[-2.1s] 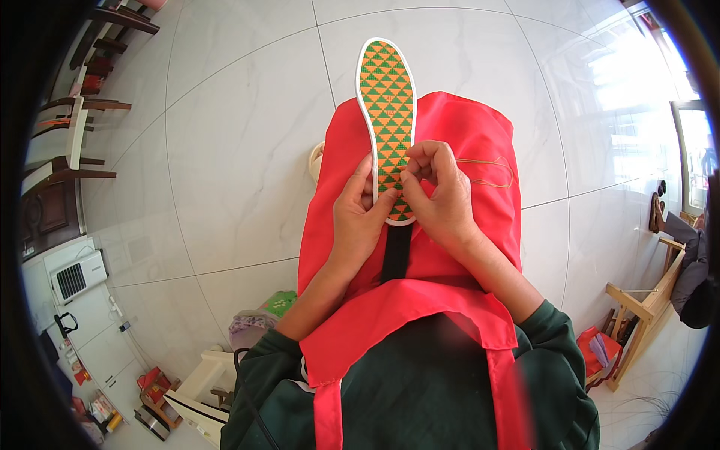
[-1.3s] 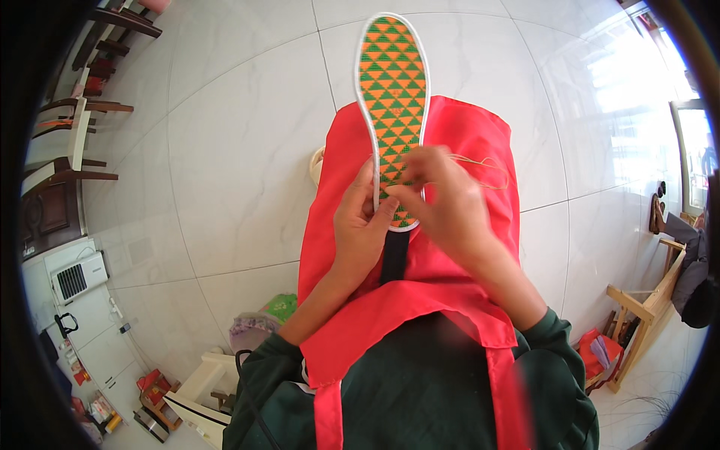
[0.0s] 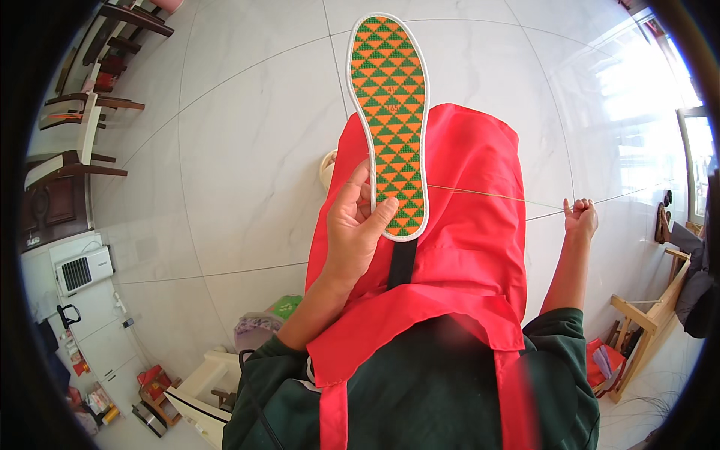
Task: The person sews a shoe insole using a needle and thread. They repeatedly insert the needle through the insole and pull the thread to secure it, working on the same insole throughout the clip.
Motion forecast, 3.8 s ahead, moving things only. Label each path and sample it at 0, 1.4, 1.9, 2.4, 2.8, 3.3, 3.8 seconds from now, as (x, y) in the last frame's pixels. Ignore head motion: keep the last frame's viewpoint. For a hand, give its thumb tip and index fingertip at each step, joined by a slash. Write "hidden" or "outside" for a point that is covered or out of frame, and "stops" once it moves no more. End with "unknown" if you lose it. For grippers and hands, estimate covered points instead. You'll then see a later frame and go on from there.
green and orange patterned insole: (393, 124) (351, 148) (354, 148) (368, 153) (379, 145) stops
sewing needle with green thread: (565, 209) (376, 197) (378, 197) (387, 195) (388, 190) (386, 190) (395, 194)
left hand: (394, 198)/(377, 158) (361, 190)/(387, 163) (363, 188)/(391, 165) (370, 209)/(397, 166) (365, 202)/(382, 208) (363, 203)/(379, 211) (363, 206)/(379, 215)
right hand: (588, 201)/(586, 202) (398, 198)/(400, 192) (399, 200)/(400, 191) (405, 189)/(404, 191) (404, 191)/(405, 189) (406, 204)/(401, 201) (410, 198)/(411, 198)

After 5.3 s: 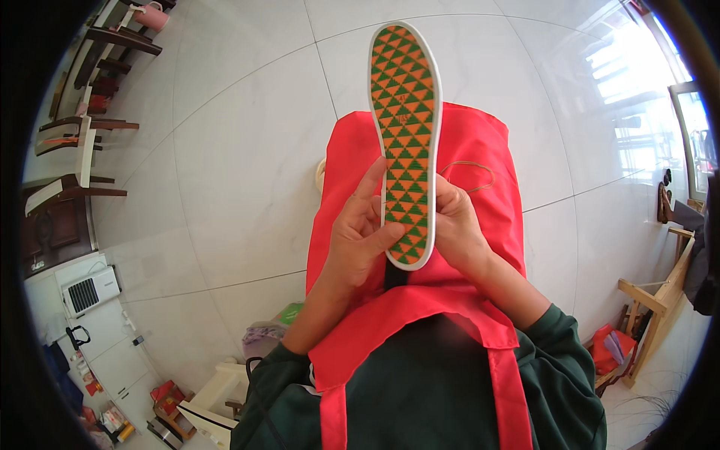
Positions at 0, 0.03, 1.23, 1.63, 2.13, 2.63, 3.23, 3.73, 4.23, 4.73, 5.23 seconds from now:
green and orange patterned insole: (407, 141) (411, 139) (393, 145) (387, 139) (383, 137) (382, 136) (380, 135) (381, 125) (387, 127) stops
sewing needle with green thread: hidden hidden (426, 212) (654, 244) (529, 181) (404, 180) (399, 179) (392, 180) (391, 190) stops
left hand: (403, 225)/(381, 161) (407, 224)/(382, 160) (399, 205)/(379, 164) (397, 200)/(375, 163) (394, 196)/(371, 160) (393, 196)/(368, 159) (392, 197)/(370, 159) (391, 196)/(369, 161) (396, 206)/(373, 169) stops
right hand: (402, 202)/(402, 199) (404, 201)/(402, 195) (441, 210)/(444, 206) (683, 235)/(680, 229) (567, 183)/(566, 172) (406, 187)/(409, 161) (402, 185)/(408, 159) (394, 186)/(399, 179) (389, 201)/(389, 196) (392, 197)/(402, 190) (399, 196)/(403, 189)

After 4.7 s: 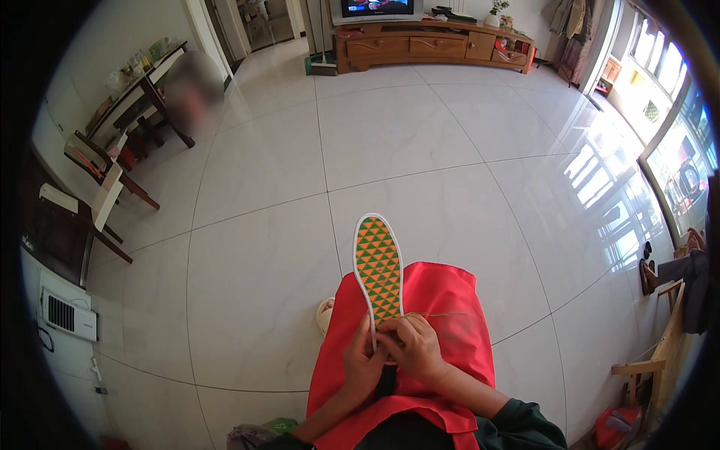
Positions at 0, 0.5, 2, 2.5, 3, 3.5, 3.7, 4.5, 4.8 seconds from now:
right hand: (381, 334)/(389, 329) (387, 334)/(390, 328) (391, 321)/(395, 319) (392, 319)/(395, 318) (391, 319)/(392, 318) stops

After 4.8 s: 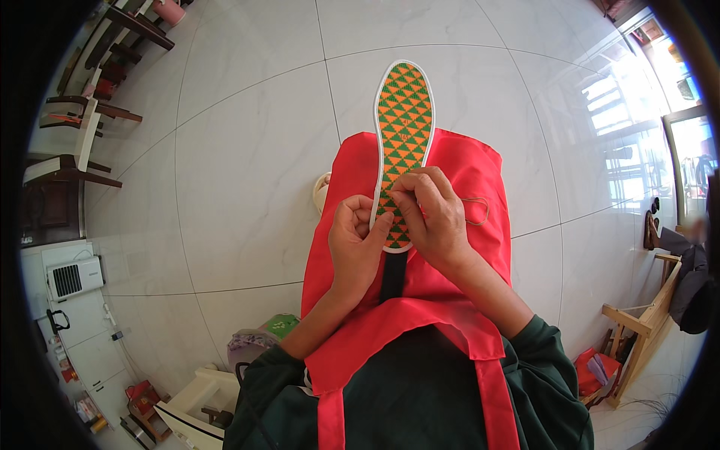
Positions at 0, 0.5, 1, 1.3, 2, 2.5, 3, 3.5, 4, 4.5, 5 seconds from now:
green and orange patterned insole: (403, 151) (402, 150) (402, 150) (405, 153) (406, 149) (452, 204) (469, 265) (462, 292) (374, 172) (345, 172) (374, 126)
sewing needle with green thread: (387, 192) (392, 192) (388, 193) (388, 199) (389, 201) (390, 202) (420, 194) (447, 187) (472, 181) (537, 182) (461, 194)
left hand: (387, 214)/(375, 202) (386, 213)/(375, 202) (386, 213)/(373, 202) (388, 215)/(375, 204) (385, 213)/(373, 202) (384, 223)/(381, 216) (399, 240)/(398, 234) (401, 245)/(401, 235) (392, 244)/(389, 221) (366, 230)/(368, 204) (393, 191)/(386, 159)
right hand: (399, 193)/(402, 189) (401, 194)/(407, 192) (398, 194)/(405, 194) (396, 199)/(399, 198) (396, 203)/(401, 200) (447, 190)/(441, 191) (421, 232)/(415, 237) (413, 239)/(409, 238) (485, 169)/(485, 173) (560, 174)/(558, 179) (483, 179)/(472, 177)

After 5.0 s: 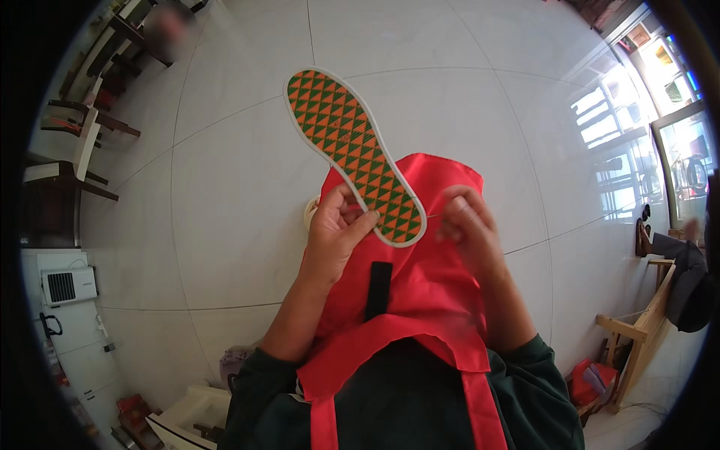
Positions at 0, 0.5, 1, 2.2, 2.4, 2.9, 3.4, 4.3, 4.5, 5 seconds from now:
green and orange patterned insole: (356, 154) (362, 156) (318, 155) (320, 162) (317, 162) (321, 164) (323, 161) (319, 154) stops
sewing needle with green thread: (439, 215) (426, 218) (412, 222) (406, 211) (395, 211) (372, 213) (399, 194) (386, 201) (391, 202) (381, 200)
left hand: (374, 214)/(367, 184) (381, 222)/(380, 195) (339, 179)/(341, 164) (343, 185)/(337, 169) (337, 178)/(330, 163) (355, 187)/(356, 182) (342, 184)/(344, 170) (342, 181)/(342, 171) (340, 183)/(340, 175) (348, 184)/(348, 179)
right hand: (459, 200)/(448, 198) (411, 215)/(404, 208) (418, 216)/(414, 218) (408, 208)/(404, 215) (417, 206)/(415, 208) (380, 217)/(390, 214) (403, 195)/(396, 189) (399, 204)/(401, 203) (400, 205)/(407, 209) (395, 203)/(395, 201)

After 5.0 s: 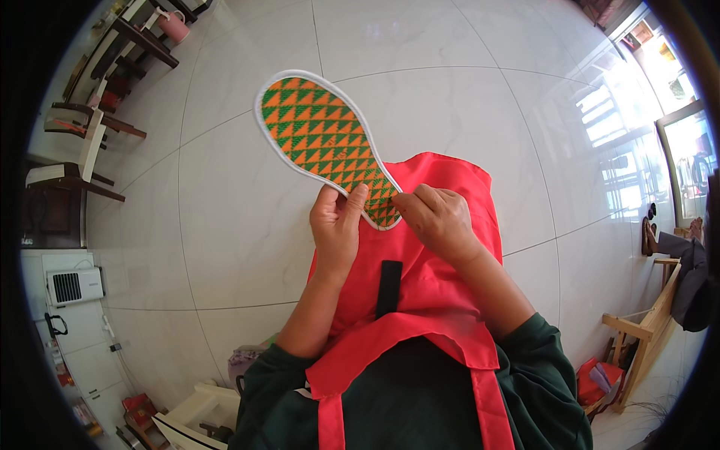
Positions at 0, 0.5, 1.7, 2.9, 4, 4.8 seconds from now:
green and orange patterned insole: (331, 148) (312, 156) (363, 154) (362, 173) (366, 172) (375, 166)
sewing needle with green thread: (391, 199) (386, 229) (470, 218) (410, 222) hidden (395, 216)
left hand: (360, 182)/(360, 178) (342, 178)/(343, 169) (372, 179)/(381, 169) (329, 199)/(388, 181) (334, 201)/(385, 178) (375, 223)/(394, 201)
right hand: (406, 202)/(406, 201) (394, 242)/(398, 237) (481, 202)/(477, 190) (420, 223)/(423, 217) unknown

